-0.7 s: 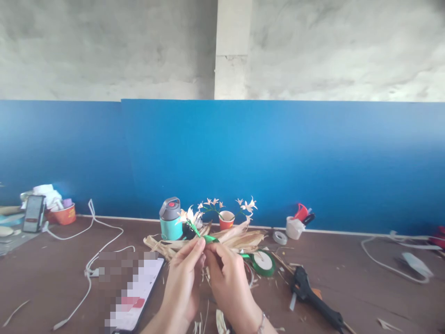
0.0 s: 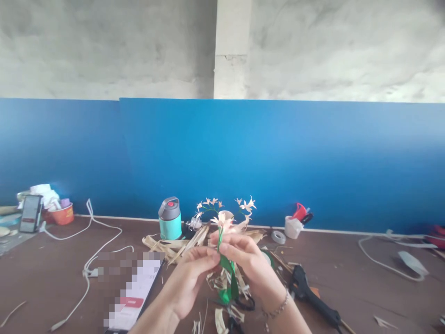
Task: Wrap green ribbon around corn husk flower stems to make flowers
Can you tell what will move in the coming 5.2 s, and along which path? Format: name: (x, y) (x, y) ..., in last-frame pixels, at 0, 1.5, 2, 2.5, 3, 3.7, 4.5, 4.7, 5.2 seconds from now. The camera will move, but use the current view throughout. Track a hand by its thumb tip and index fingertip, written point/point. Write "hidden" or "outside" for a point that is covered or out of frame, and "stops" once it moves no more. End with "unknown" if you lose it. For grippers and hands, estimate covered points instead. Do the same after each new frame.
corn husk flower with green stem: (222, 227) (232, 238) (228, 232) (227, 231) (213, 223) (222, 225) (230, 233) stops
green ribbon: (228, 273) (229, 284) (223, 280) (223, 277) (229, 270) (232, 275) (226, 280) stops
left hand: (222, 254)/(218, 262) (223, 267)/(216, 278) (221, 261)/(228, 281) (219, 260)/(222, 270) (213, 248)/(212, 269) (213, 250)/(207, 269) (221, 258)/(222, 281) (222, 262)/(222, 282) (220, 259)/(222, 270)
right hand: (220, 245)/(218, 246) (215, 255)/(221, 258) (216, 253)/(213, 252) (213, 246)/(221, 260) (221, 239)/(211, 243) (217, 252)/(213, 242) (217, 247)/(218, 251) (217, 244)/(223, 260) (217, 243)/(226, 258)

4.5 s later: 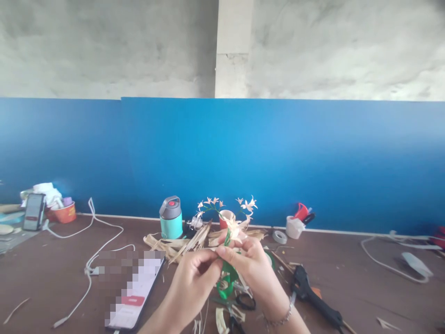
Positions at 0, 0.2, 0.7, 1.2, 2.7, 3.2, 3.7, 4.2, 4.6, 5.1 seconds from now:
corn husk flower with green stem: (230, 232) (230, 230) (233, 231) (229, 228) (233, 230) (212, 217) (213, 217) (231, 227) (199, 212) (200, 215)
green ribbon: (227, 279) (228, 278) (229, 281) (227, 277) (226, 275) (234, 281) (231, 280) (231, 281) (213, 241) (216, 240)
left hand: (222, 258)/(222, 280) (223, 262)/(222, 281) (220, 259)/(222, 269) (216, 253)/(210, 260) (216, 260)/(216, 268) (209, 244)/(206, 255) (210, 240)/(202, 256) (226, 252)/(222, 268) (203, 233)/(207, 234) (206, 239)/(206, 240)
right hand: (217, 246)/(219, 251) (217, 243)/(223, 260) (217, 242)/(227, 257) (219, 241)/(216, 248) (215, 243)/(221, 262) (214, 251)/(219, 256) (213, 254)/(218, 259) (215, 242)/(219, 261) (208, 254)/(208, 270) (205, 254)/(205, 265)

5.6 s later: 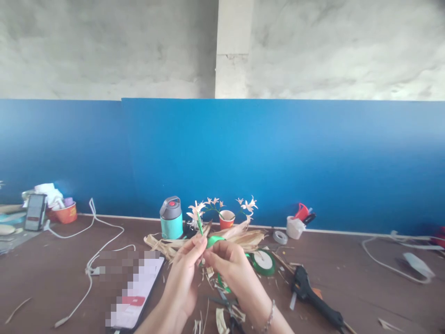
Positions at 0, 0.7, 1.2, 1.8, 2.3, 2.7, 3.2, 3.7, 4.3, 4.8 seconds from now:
corn husk flower with green stem: (198, 215) (198, 215) (190, 214) (191, 215) (213, 219) (228, 226) (228, 229) (227, 232) (236, 237) (236, 238)
green ribbon: (215, 240) (217, 242) (217, 241) (217, 241) (221, 265) (234, 282) (234, 287) (238, 293) (230, 284) (222, 274)
left hand: (206, 237)/(205, 250) (208, 237)/(208, 246) (203, 237)/(201, 247) (204, 240)/(201, 253) (216, 242)/(212, 257) (230, 259)/(228, 268) (230, 266)/(228, 267) (236, 267)/(236, 274) (229, 260)/(224, 273) (215, 255)/(214, 268)
right hand: (203, 253)/(207, 263) (201, 252)/(205, 265) (203, 253)/(199, 260) (204, 250)/(201, 258) (226, 237)/(221, 243) (217, 248)/(223, 262) (218, 253)/(225, 260) (219, 258)/(226, 263) (217, 258)/(219, 255) (214, 251)/(214, 247)

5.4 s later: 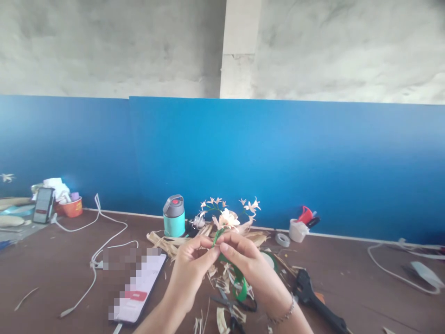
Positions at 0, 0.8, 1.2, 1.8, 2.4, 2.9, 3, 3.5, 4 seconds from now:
corn husk flower with green stem: (225, 225) (209, 220) (209, 222) (209, 221) (215, 223) (232, 229) stops
green ribbon: (240, 281) (236, 276) (235, 277) (236, 277) (230, 270) (232, 282) (231, 279) (226, 277) (230, 284)
left hand: (221, 244)/(215, 256) (217, 243)/(209, 254) (218, 247)/(206, 259) (218, 242)/(221, 249) (220, 247)/(218, 252) (231, 263)/(224, 272) (231, 261)/(226, 269) (226, 252)/(216, 265) (231, 270)/(216, 274)
right hand: (221, 243)/(218, 246) (220, 257)/(225, 259) (220, 256)/(226, 261) (219, 256)/(224, 258) (221, 248)/(218, 248) (224, 253)/(231, 254) (225, 249)/(231, 252) (222, 240)/(231, 250) (223, 247)/(232, 252)

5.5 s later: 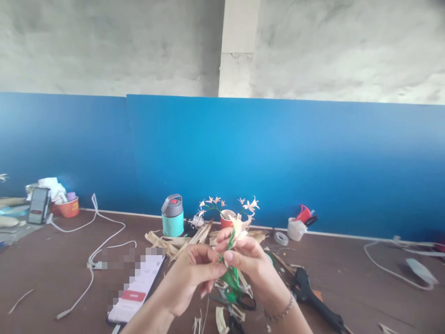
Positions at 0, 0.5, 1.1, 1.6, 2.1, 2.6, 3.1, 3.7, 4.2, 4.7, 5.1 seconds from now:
corn husk flower with green stem: (236, 231) (241, 233) (233, 225) (226, 218) (213, 211) (238, 225) (243, 236) (245, 240) (238, 239) (247, 257) (248, 234)
green ribbon: (232, 280) (225, 274) (237, 277) (233, 272) (238, 279) (237, 277) (232, 303) (244, 310) (243, 310) (242, 303) (242, 287)
left hand: (229, 265)/(214, 272) (223, 258)/(224, 269) (231, 262)/(230, 276) (222, 248)/(223, 265) (213, 243)/(216, 247) (231, 258)/(223, 268) (227, 280)/(227, 285) (241, 296)/(229, 295) (245, 309)/(228, 311) (249, 320)/(246, 313) (233, 271)/(238, 278)
right hand: (224, 253)/(222, 250) (219, 243)/(229, 256) (223, 246)/(230, 257) (224, 239)/(217, 242) (218, 249)/(222, 259) (225, 247)/(221, 249) (225, 266)/(222, 266) (234, 272)/(229, 269) (231, 275)/(227, 266) (227, 287)/(231, 285) (233, 261)/(232, 254)

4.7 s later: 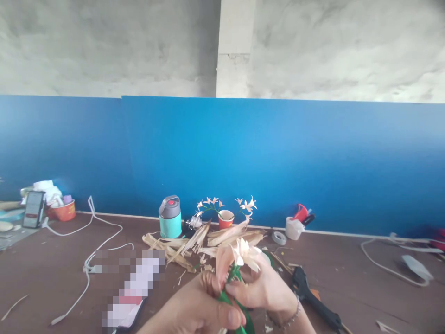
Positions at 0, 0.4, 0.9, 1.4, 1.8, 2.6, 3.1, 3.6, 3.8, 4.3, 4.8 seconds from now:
corn husk flower with green stem: (241, 257) (243, 234) (242, 238) (243, 235) (237, 235) (224, 222) (224, 224) (235, 231) (232, 233) (233, 233) (219, 222)
green ribbon: (236, 304) (236, 288) (225, 292) (227, 282) (228, 282) (222, 277) (227, 282) (224, 279) (226, 284) (226, 286) (230, 283)
left hand: (242, 321)/(240, 314) (227, 272)/(232, 279) (228, 266)/(214, 281) (221, 260)/(220, 266) (227, 268)/(216, 273) (214, 246)/(209, 254) (212, 245)/(204, 261) (219, 254)/(210, 263) (222, 264)/(213, 270) (221, 267)/(214, 268) (213, 245)/(205, 255)
right hand: (221, 288)/(225, 286) (227, 262)/(227, 254) (224, 259)/(221, 247) (226, 260)/(228, 254) (223, 259)/(224, 247) (213, 253)/(210, 250) (213, 258)/(219, 260) (218, 251)/(216, 248) (219, 255)/(218, 257) (219, 257)/(222, 259) (213, 253)/(219, 261)

